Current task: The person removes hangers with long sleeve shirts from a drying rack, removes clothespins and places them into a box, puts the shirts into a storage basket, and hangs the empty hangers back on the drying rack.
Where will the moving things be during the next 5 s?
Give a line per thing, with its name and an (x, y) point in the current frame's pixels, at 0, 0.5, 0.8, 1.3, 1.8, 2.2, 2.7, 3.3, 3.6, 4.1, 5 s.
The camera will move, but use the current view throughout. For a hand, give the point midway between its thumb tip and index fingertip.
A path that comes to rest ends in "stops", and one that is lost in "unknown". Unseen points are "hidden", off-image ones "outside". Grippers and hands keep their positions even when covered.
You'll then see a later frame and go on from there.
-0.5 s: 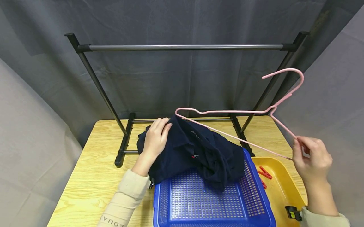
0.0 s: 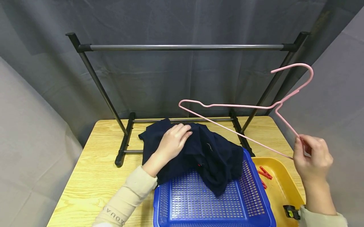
pink wire hanger: (264, 115) (260, 114) (259, 115) (254, 116) (253, 114) (253, 109) (253, 99) (247, 90) (240, 83) (226, 78) (216, 85)
left hand: (196, 131) (218, 150) (217, 159) (214, 164) (208, 156) (184, 127) (145, 107) (119, 103) stops
right hand: (303, 136) (296, 135) (294, 135) (289, 136) (287, 135) (289, 129) (288, 117) (280, 107) (273, 100) (257, 92) (245, 95)

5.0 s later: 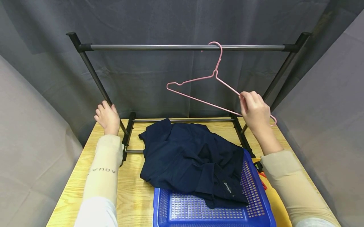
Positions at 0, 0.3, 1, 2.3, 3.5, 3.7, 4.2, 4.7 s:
pink wire hanger: (216, 85) (214, 86) (210, 84) stops
left hand: (117, 104) (117, 104) (117, 104) (117, 104) (149, 109) (162, 116) (175, 128) (178, 133)
right hand: (245, 96) (242, 97) (235, 101) (233, 104) (248, 115) (237, 123) (223, 130) (215, 134)

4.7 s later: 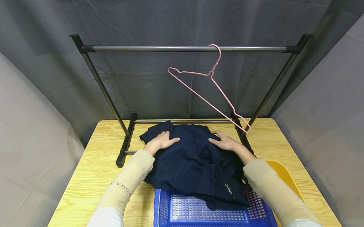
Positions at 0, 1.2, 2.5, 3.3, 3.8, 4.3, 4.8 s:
navy long-sleeve shirt: (195, 163) (196, 163) (200, 165) (205, 170) stops
left hand: (179, 134) (176, 131) (192, 133) (202, 154) (201, 162) (202, 167) (200, 168)
right hand: (216, 135) (217, 133) (226, 139) (234, 159) (228, 167) (219, 172) (216, 171)

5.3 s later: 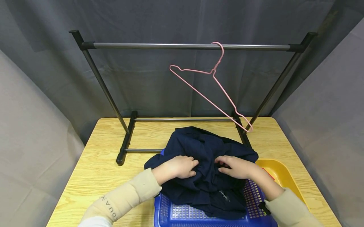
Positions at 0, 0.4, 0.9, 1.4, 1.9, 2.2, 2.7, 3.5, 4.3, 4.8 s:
left hand: (201, 167) (201, 146) (190, 130) (186, 130) (187, 132) (187, 135) (187, 131) (190, 130) (196, 140) (197, 153)
right hand: (221, 164) (226, 142) (225, 131) (225, 131) (219, 136) (218, 134) (217, 132) (219, 133) (233, 148) (242, 167)

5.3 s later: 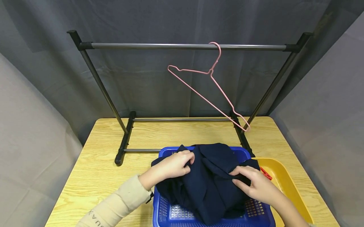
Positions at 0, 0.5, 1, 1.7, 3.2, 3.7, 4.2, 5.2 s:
left hand: (195, 164) (193, 170) (193, 174) stops
right hand: (235, 178) (227, 178) (223, 180) (222, 157) (217, 143) (223, 153) (222, 176) unknown

